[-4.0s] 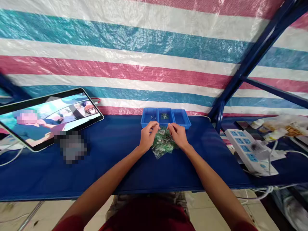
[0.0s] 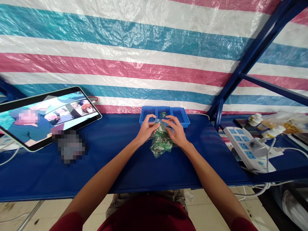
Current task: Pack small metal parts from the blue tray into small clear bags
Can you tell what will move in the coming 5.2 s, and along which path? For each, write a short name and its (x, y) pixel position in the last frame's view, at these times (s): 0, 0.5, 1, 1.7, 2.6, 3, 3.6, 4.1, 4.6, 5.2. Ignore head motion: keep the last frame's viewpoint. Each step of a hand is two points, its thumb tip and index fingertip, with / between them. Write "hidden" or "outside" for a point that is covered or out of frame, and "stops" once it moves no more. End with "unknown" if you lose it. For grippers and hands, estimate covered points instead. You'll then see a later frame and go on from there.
small clear green bag: (161, 124) (162, 124) (163, 127) (163, 136) (163, 116) stops
small metal pin: hidden hidden hidden hidden hidden hidden (157, 117) (162, 122) (162, 124) (164, 125)
left hand: (161, 124)/(158, 119) (162, 126)/(159, 121) (162, 126)/(160, 129) (152, 120)/(150, 128) (143, 132)/(144, 134) (145, 132)/(148, 132) (157, 118)/(159, 117) (159, 120)/(161, 119) (161, 124)/(161, 126) (163, 126)/(164, 126)
right hand: (168, 127)/(161, 122) (168, 125)/(165, 120) (165, 126)/(164, 126) (161, 137)/(164, 138) (168, 122)/(167, 122) (167, 124)/(166, 123) (163, 126)/(162, 129) (165, 124)/(166, 128) (166, 124)/(166, 126) (164, 127)/(164, 129)

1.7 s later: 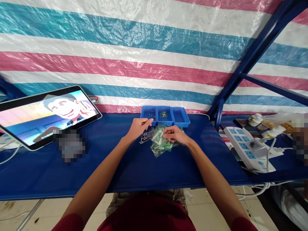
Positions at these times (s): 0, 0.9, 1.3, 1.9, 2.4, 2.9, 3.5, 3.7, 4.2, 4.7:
small clear green bag: (163, 135) (164, 116) stops
small metal pin: hidden hidden hidden (157, 117) (163, 122) (163, 124) (164, 125) (163, 123) (166, 123) (166, 124)
left hand: (152, 120)/(150, 128) (143, 132)/(144, 133) (145, 132)/(148, 132) (157, 118)/(159, 117) (160, 120)/(161, 119) (162, 124)/(162, 126) (163, 125)/(164, 126) (161, 123)/(162, 123) (166, 123)/(165, 122) (165, 125)/(164, 125)
right hand: (161, 137)/(165, 138) (169, 122)/(168, 121) (167, 124)/(166, 123) (164, 126)/(162, 128) (165, 124)/(166, 127) (166, 124)/(166, 126) (164, 126)/(164, 128) (165, 124)/(164, 126) (168, 123)/(166, 123) (167, 123)/(167, 129)

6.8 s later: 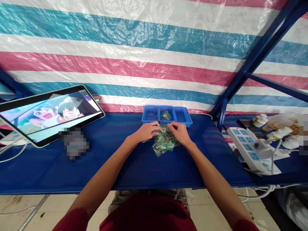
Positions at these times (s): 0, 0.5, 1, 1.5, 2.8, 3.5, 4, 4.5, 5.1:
left hand: (159, 132)/(162, 132) (161, 132)/(162, 134) (164, 125)/(165, 126) (164, 123)/(164, 123) (162, 122)/(161, 127) (162, 122)/(164, 122) (161, 122)/(164, 122) (164, 123)/(163, 122) (161, 124)/(164, 124)
right hand: (168, 125)/(169, 131) (168, 125)/(169, 131) (166, 126)/(165, 125) (168, 124)/(168, 131) (168, 123)/(168, 129) (170, 122)/(168, 128) (168, 124)/(167, 126) (168, 125)/(167, 127) (170, 122)/(169, 125)

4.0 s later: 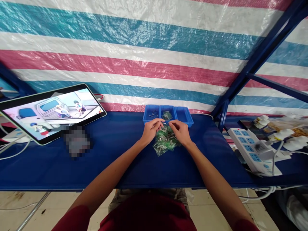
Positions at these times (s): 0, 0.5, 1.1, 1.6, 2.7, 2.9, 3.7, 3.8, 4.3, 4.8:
left hand: (162, 122)/(165, 122) (165, 123)/(165, 122) (162, 123)/(165, 123) (152, 113)/(152, 108) (160, 124)/(160, 125) (166, 125)/(164, 124) (165, 123)/(164, 126) (167, 126)/(164, 129) (164, 123)/(163, 125) (162, 120)/(161, 120)
right hand: (170, 123)/(168, 126) (169, 125)/(168, 127) (171, 122)/(170, 124) (171, 123)/(169, 125) (165, 128)/(165, 128) (167, 125)/(170, 132) (169, 125)/(167, 126) (169, 125)/(167, 124) (169, 125)/(166, 123) (169, 126)/(167, 128)

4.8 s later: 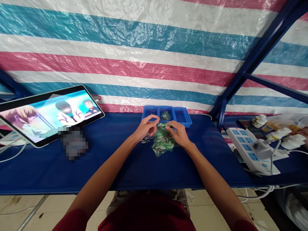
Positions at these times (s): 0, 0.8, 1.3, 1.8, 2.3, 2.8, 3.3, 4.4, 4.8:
small clear green bag: (165, 128) (166, 115) stops
left hand: (160, 121)/(160, 121) (133, 121)/(134, 121) (149, 130)/(147, 131) (148, 129)/(148, 129) (165, 125)/(164, 127) (163, 124)/(163, 126) (165, 125)/(164, 126) (165, 125)/(164, 126) (162, 122)/(159, 131)
right hand: (167, 127)/(165, 128) (172, 121)/(171, 120) (170, 123)/(168, 123) (169, 123)/(168, 124) (166, 125)/(165, 125) (168, 124)/(168, 127) (167, 124)/(167, 128) (167, 124)/(167, 130) (166, 126)/(165, 127)

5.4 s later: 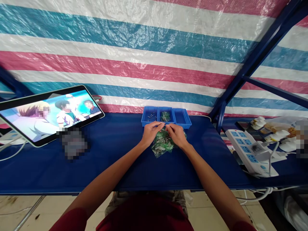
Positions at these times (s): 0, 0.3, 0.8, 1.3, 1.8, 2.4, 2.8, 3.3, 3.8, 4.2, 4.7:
small metal pin: (165, 125) (166, 123) (163, 127) (152, 116) hidden hidden hidden hidden hidden hidden hidden
left hand: (164, 125)/(164, 125) (164, 124)/(165, 125) (164, 125)/(163, 123) (150, 115)/(150, 113) (156, 123)/(158, 123) (164, 128)/(164, 125) (161, 123)/(160, 128) (164, 126)/(163, 127) (161, 123)/(159, 129) (162, 124)/(164, 124) (162, 125)/(159, 124)
right hand: (166, 125)/(166, 133) (171, 122)/(168, 126) (165, 129)/(163, 129) (167, 126)/(164, 128) (171, 128)/(170, 130) (170, 124)/(170, 125) (166, 126)/(167, 127) (167, 125)/(167, 129) (166, 127)/(165, 129) (167, 125)/(166, 130) (167, 125)/(166, 126)

